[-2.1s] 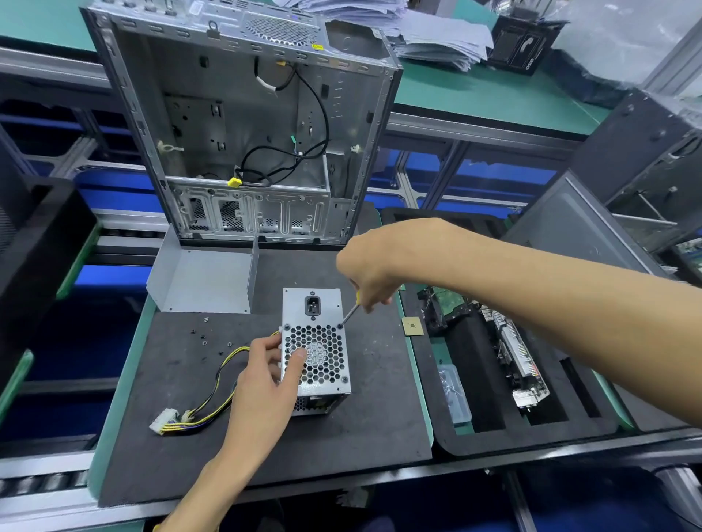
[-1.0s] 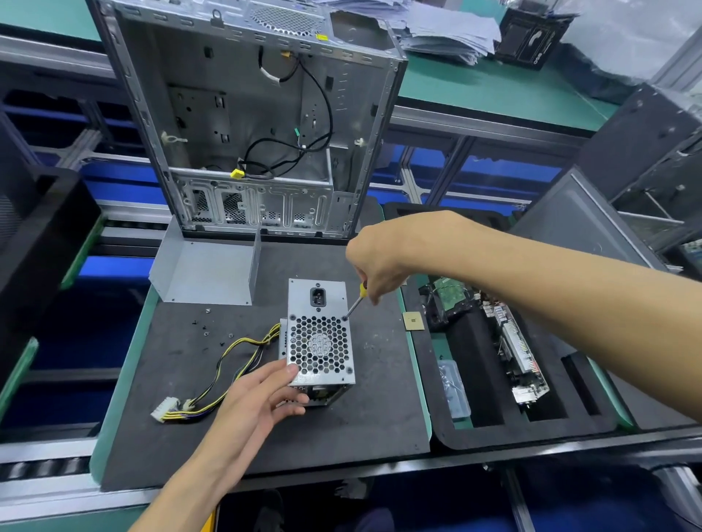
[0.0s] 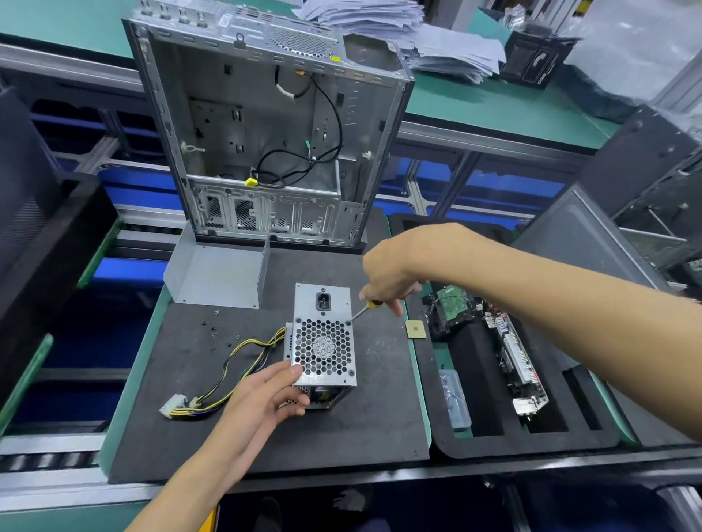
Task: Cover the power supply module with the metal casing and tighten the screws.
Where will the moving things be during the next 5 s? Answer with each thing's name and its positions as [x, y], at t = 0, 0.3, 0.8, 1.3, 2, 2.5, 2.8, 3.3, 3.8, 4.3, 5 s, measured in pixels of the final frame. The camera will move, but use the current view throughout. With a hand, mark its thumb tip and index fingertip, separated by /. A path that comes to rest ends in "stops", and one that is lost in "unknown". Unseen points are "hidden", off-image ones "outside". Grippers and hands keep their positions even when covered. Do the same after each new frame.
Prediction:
yellow and black screwdriver: [374, 303] [373, 300] [374, 297] [369, 296] [367, 291] [366, 287] [337, 337] [327, 335] [321, 339] [323, 336] [328, 335]
right hand: [371, 294]/[399, 315] [372, 294]/[394, 301] [368, 290]/[393, 304] [366, 287]/[386, 292] [367, 291]/[394, 290] [366, 285]/[389, 287] [339, 333]/[347, 326] [326, 333]/[327, 322] [322, 337]/[325, 324] [321, 339]/[326, 325] [328, 336]/[335, 326]

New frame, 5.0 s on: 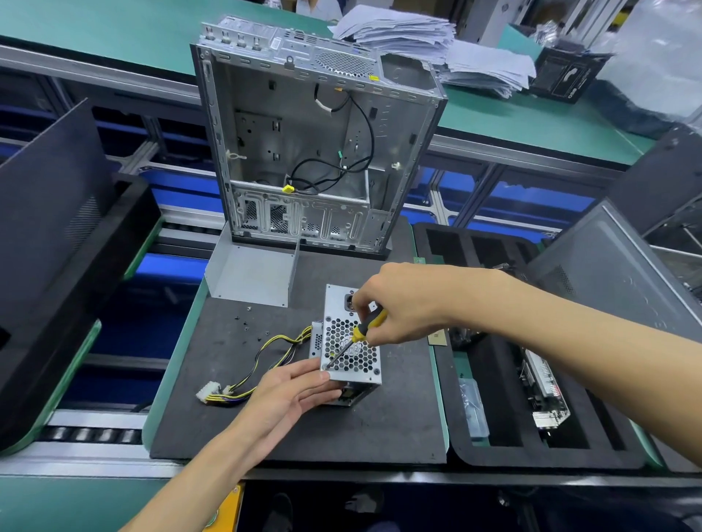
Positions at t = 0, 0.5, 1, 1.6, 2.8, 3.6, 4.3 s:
yellow and black screwdriver: [359, 332] [353, 335] [340, 347] [343, 351] [351, 342] [338, 353] [341, 343]
right hand: [359, 333]/[366, 324] [352, 329]/[379, 320] [342, 322]/[358, 317] [349, 324]/[361, 321] [359, 338]/[352, 329] [352, 334]/[366, 342] [347, 336]/[370, 332]

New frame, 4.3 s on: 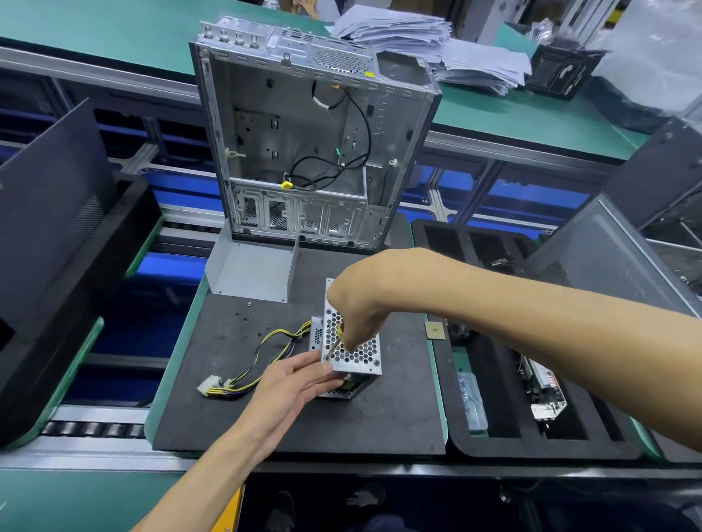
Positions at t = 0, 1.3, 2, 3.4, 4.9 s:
yellow and black screwdriver: [339, 332] [341, 340] [344, 339] [358, 276] [349, 272]
left hand: [332, 363]/[342, 350] [341, 361]/[349, 346] [334, 363]/[342, 352] [334, 323]/[340, 313] [331, 321]/[332, 310]
right hand: [345, 326]/[367, 321] [359, 327]/[382, 341] [353, 321]/[366, 327] [360, 271]/[359, 266] [342, 266]/[362, 255]

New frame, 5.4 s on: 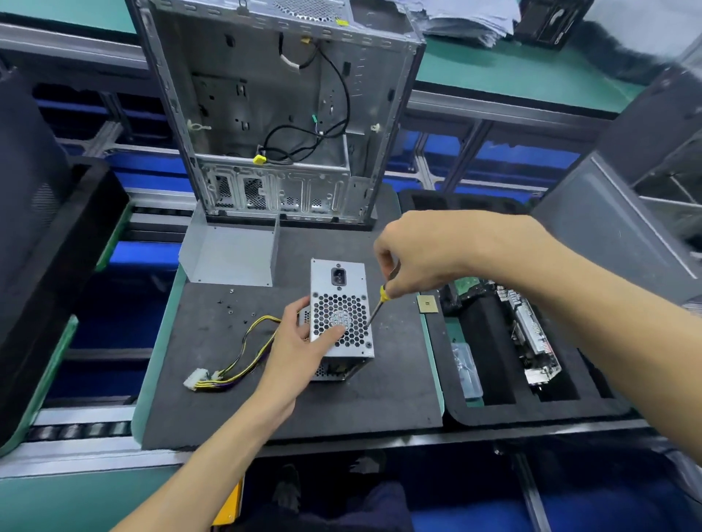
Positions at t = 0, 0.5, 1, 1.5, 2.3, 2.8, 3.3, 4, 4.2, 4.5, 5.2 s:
yellow and black screwdriver: [385, 294] [395, 316] [383, 340] [385, 336] [379, 339] [384, 338] [388, 334] [396, 326] [391, 331] [396, 323] [410, 327]
right hand: [379, 288]/[398, 278] [394, 313]/[409, 300] [382, 301]/[402, 301] [393, 313]/[405, 317] [380, 323]/[402, 322] [392, 325]/[418, 339] [396, 318]/[425, 336] [395, 337]/[427, 325] [395, 320]/[420, 331] [395, 335]/[424, 326] [404, 313]/[429, 330]

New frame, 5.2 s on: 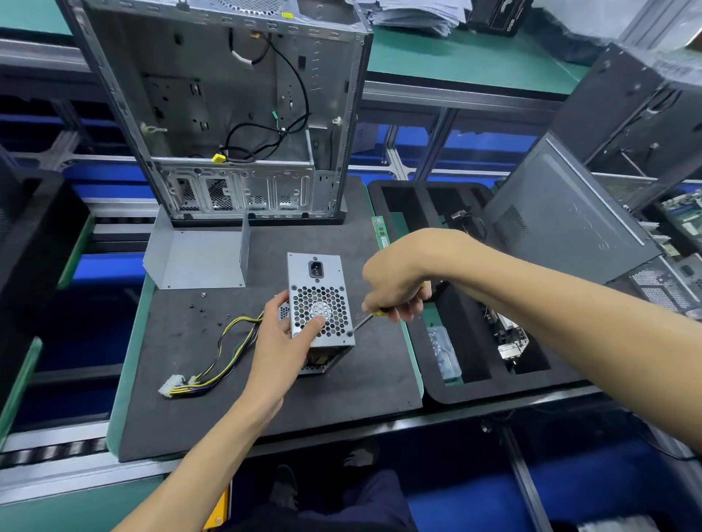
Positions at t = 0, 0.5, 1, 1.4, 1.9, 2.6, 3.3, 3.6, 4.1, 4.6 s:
power supply module with yellow and black cable: [319, 309] [328, 307] [344, 303] [359, 314] [345, 322] [326, 319] [325, 326] stops
yellow and black screwdriver: [378, 313] [392, 314] [401, 249] [423, 256] [421, 275] [382, 272] [386, 271] [393, 269] [394, 260] [395, 259]
left hand: [321, 318]/[297, 291] [331, 317]/[308, 292] [359, 316]/[332, 290] [324, 275]/[318, 279] [312, 316]/[303, 322] [297, 303]/[287, 309] [326, 285]/[340, 275] [334, 284]/[345, 286] [338, 284]/[340, 282] [336, 288]/[333, 293]
right hand: [372, 300]/[397, 313] [386, 303]/[405, 321] [349, 281]/[384, 289] [359, 288]/[383, 290] [366, 310]/[385, 316] [354, 305]/[368, 312] [352, 308]/[357, 301] [351, 308]/[357, 301] [358, 302]/[359, 298] [356, 301]/[358, 296]

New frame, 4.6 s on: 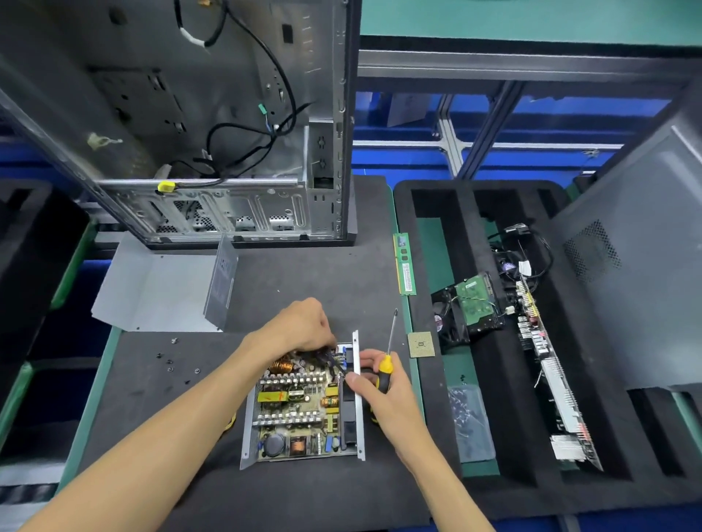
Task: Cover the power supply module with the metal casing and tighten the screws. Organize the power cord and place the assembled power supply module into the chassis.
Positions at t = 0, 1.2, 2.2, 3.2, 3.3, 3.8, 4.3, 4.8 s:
yellow and black screwdriver: [386, 363] [308, 277] [227, 309] stops
grey folded metal casing: [165, 289] [165, 289] [176, 292] [224, 245] [242, 248] [269, 324] [312, 368] [300, 367]
left hand: [333, 340]/[329, 345] [246, 308]/[254, 312] [120, 297]/[117, 293] [94, 326]/[116, 304] [129, 320]/[159, 297] [138, 354]/[176, 328] [209, 470]/[245, 428] [238, 471]/[262, 448]
right hand: [346, 377]/[358, 358] [320, 282]/[314, 275] [213, 267]/[222, 277] [297, 285]/[305, 261] [310, 289]/[321, 266] [382, 263]/[328, 286] [328, 265]/[321, 278] [286, 285]/[291, 307]

